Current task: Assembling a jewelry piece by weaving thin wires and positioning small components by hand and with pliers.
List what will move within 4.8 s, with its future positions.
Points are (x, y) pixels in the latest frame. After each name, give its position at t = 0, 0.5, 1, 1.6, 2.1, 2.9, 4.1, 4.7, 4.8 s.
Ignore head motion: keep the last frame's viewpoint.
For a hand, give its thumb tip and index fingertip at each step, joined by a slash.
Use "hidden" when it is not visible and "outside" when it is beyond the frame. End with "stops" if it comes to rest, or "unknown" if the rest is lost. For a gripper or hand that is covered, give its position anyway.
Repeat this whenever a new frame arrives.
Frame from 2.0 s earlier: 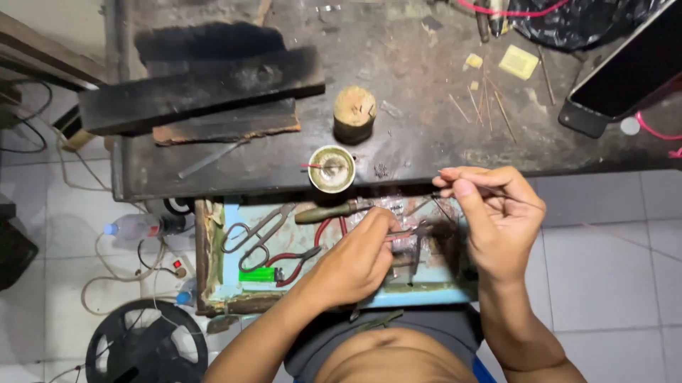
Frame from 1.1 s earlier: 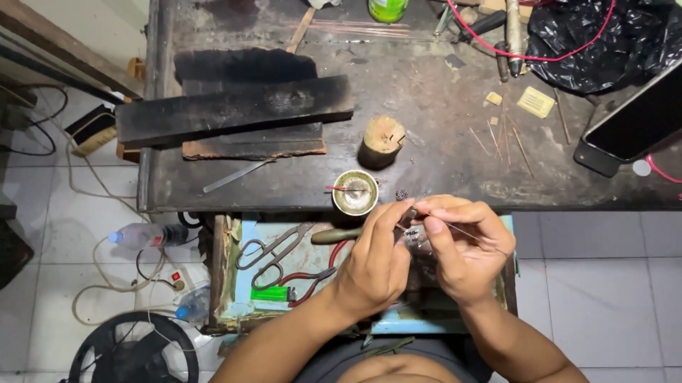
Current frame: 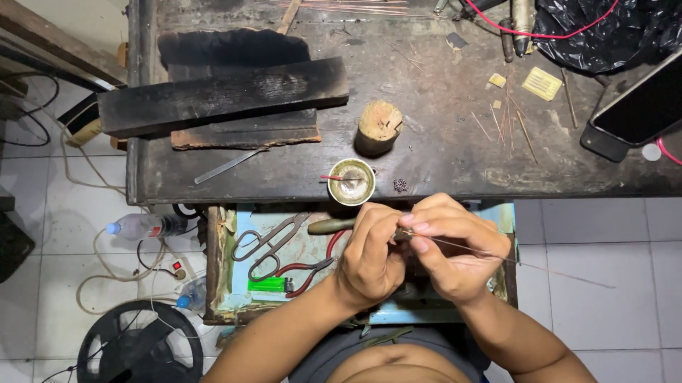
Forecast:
dark-handled metal pliers: (401, 236) (402, 239) (402, 250) (401, 265) (401, 268) (398, 276) (396, 294) stops
long thin copper wire: (509, 261) (510, 268) (512, 276) (515, 291) (513, 294) (514, 303) (497, 288) (500, 276) (500, 274)
left hand: (400, 232)/(406, 220) (412, 232)/(406, 221) (411, 236)/(406, 228) (412, 247)/(410, 237) (410, 275)/(406, 240) (405, 275)/(404, 251) (403, 295)/(405, 282) (401, 293)/(407, 290) (398, 297)/(404, 288)
right hand: (408, 238)/(413, 233) (411, 241)/(415, 240) (410, 254)/(416, 252) (410, 270)/(416, 270) (416, 277)/(418, 267) (414, 292)/(414, 277) (411, 308)/(409, 273) (414, 314)/(403, 276) (412, 310)/(403, 277)

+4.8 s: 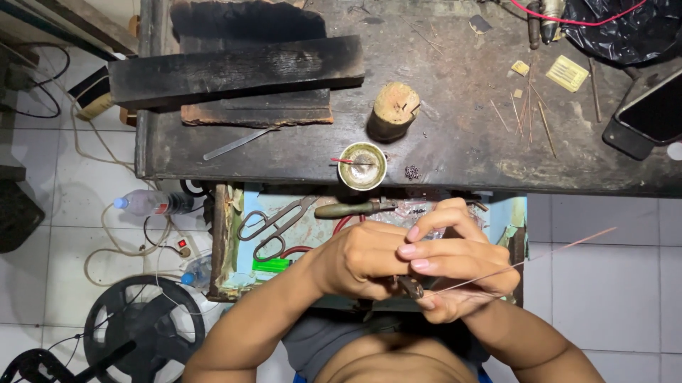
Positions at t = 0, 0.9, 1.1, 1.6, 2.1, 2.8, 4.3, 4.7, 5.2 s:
dark-handled metal pliers: (406, 284) (395, 281) (394, 282) (393, 282) (391, 257) (402, 220) (402, 226) (410, 242) (418, 241)
long thin copper wire: (517, 265) (519, 284) (533, 282) (534, 279) (551, 247) (541, 227) (536, 221) (538, 217) (549, 220)
left hand: (408, 283)/(413, 275) (392, 288)/(406, 285) (382, 292)/(411, 287) (394, 291)/(411, 284) (423, 275)/(418, 263) (421, 223)/(436, 230) (421, 225)/(428, 228) (435, 241)/(442, 243) (437, 246)/(438, 247)
right hand: (422, 297)/(415, 264) (414, 301)/(422, 293) (415, 303)/(423, 295) (412, 302)/(423, 297) (428, 271)/(433, 267) (427, 219)/(434, 219) (437, 208)/(445, 205) (444, 201)/(450, 200) (434, 200)/(441, 200)

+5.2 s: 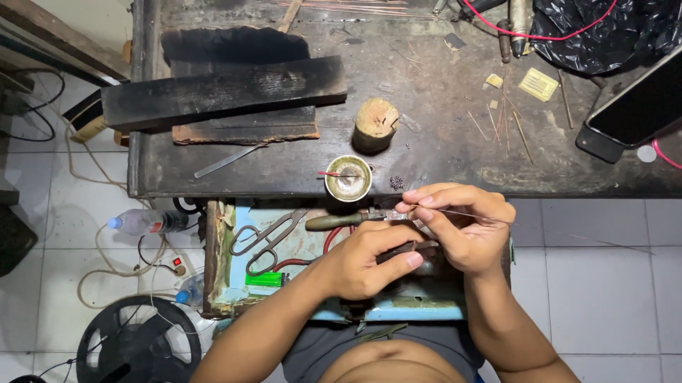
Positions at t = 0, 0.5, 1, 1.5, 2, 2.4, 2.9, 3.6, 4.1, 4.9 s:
dark-handled metal pliers: (403, 250) (398, 254) (395, 257) stops
long thin copper wire: (522, 226) (504, 209) (400, 199) (270, 187) (270, 197) hidden hidden hidden hidden hidden
small dark wire filigree piece: (396, 183) (396, 183) (396, 183) (396, 183) (396, 183) (396, 183) (388, 184) (401, 201) (400, 200) (399, 206)
left hand: (420, 254)/(421, 255) (411, 276)/(414, 263) (399, 249)/(420, 228) (389, 224)/(386, 215) (368, 214)/(372, 196) (354, 192)/(372, 180) (340, 183)/(364, 173) (369, 208)/(386, 201) stops
right hand: (415, 210)/(422, 210) (422, 196)/(433, 194) (410, 238)/(417, 249) (433, 207)/(412, 194) (414, 217)/(428, 190) (442, 186)/(440, 202) (384, 193)/(384, 176) (389, 210)/(402, 190) stops

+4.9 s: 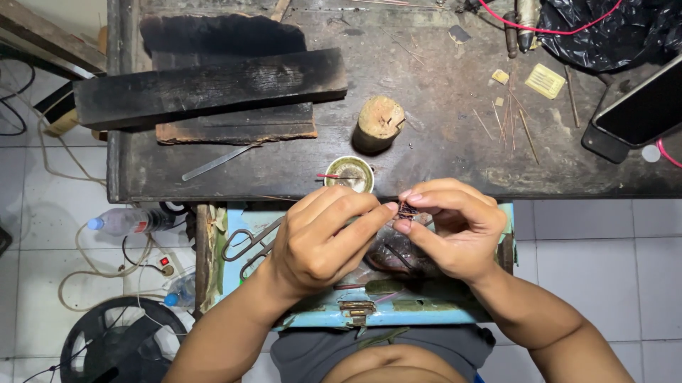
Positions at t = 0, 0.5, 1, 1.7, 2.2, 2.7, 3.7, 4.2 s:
small dark wire filigree piece: (406, 211) (406, 216) (406, 217) (407, 218) (407, 218) (405, 220) (403, 224) (398, 219)
left hand: (381, 219)/(392, 211) (374, 232)/(392, 216) (372, 226)/(391, 217) (368, 230)/(392, 219) (372, 230)/(394, 218) (384, 223)/(391, 217) (378, 230)/(387, 224) (372, 237)/(384, 219)
right hand: (397, 220)/(412, 199) (419, 217)/(409, 206) (412, 222)/(409, 208) (412, 222)/(409, 208) (416, 224)/(411, 210) (416, 224)/(410, 212) (411, 234)/(408, 217) (404, 222)/(403, 211)

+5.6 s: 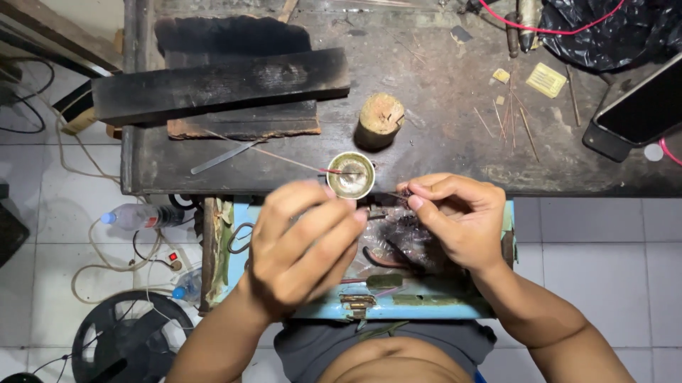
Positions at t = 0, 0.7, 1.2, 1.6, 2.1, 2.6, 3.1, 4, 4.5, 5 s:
dark-handled metal pliers: (390, 256) (385, 240) (382, 227) (400, 218) (399, 220) (399, 217) (398, 218) (399, 218) (399, 218) (389, 218)
long thin copper wire: (304, 166) (305, 138) (308, 151) (309, 151) (311, 157) stops
small dark wire filigree piece: (407, 193) (425, 194) (428, 205) (425, 208) (421, 209) (421, 207) (420, 206) (420, 207) (419, 208) (412, 201)
left hand: (359, 230)/(360, 214) (396, 259)/(395, 257) (383, 238)/(388, 206) (397, 233)/(403, 196) (399, 235)/(402, 194) (399, 232)/(404, 190) (400, 232)/(406, 189) (400, 233)/(407, 190) (400, 234)/(408, 192) (396, 226)/(395, 185)
right hand: (411, 198)/(416, 203) (429, 195)/(437, 199) (436, 211)/(440, 215) (435, 212)/(440, 221) (431, 212)/(436, 219) (429, 209)/(435, 215) (429, 209)/(435, 214) (429, 210)/(435, 215) (429, 210)/(434, 213) (422, 208)/(424, 206)

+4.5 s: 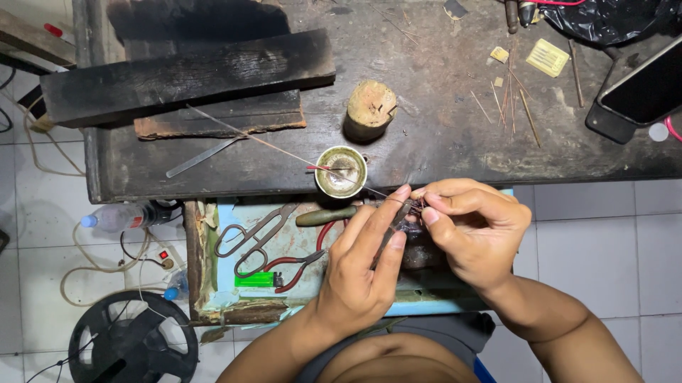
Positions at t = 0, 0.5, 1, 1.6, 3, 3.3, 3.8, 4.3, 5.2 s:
dark-handled metal pliers: (395, 222) (384, 221) (356, 233) (350, 236) (373, 304) (369, 311) (369, 310) (357, 297) (354, 288)
long thin copper wire: (298, 157) (298, 157) (265, 177) (261, 195) (301, 204) (325, 197) (342, 186) (362, 170) (378, 182)
small dark wire filigree piece: (417, 207) (408, 200) (394, 181) (389, 174) stops
left hand: (397, 238)/(404, 191) (393, 228)/(390, 184) (380, 233)/(366, 210) (364, 229)/(358, 235) (388, 299)/(380, 297) (374, 309)/(388, 292) (369, 314)/(382, 298) (382, 317)/(380, 298) (373, 307)/(393, 287)
right hand: (427, 207)/(432, 210) (419, 205)/(422, 204) (391, 195)/(396, 170) (391, 181)/(397, 165) (398, 305)/(409, 285) (393, 314)/(410, 281) (394, 313)/(409, 294) (397, 296)/(415, 278) (393, 287)/(403, 275)

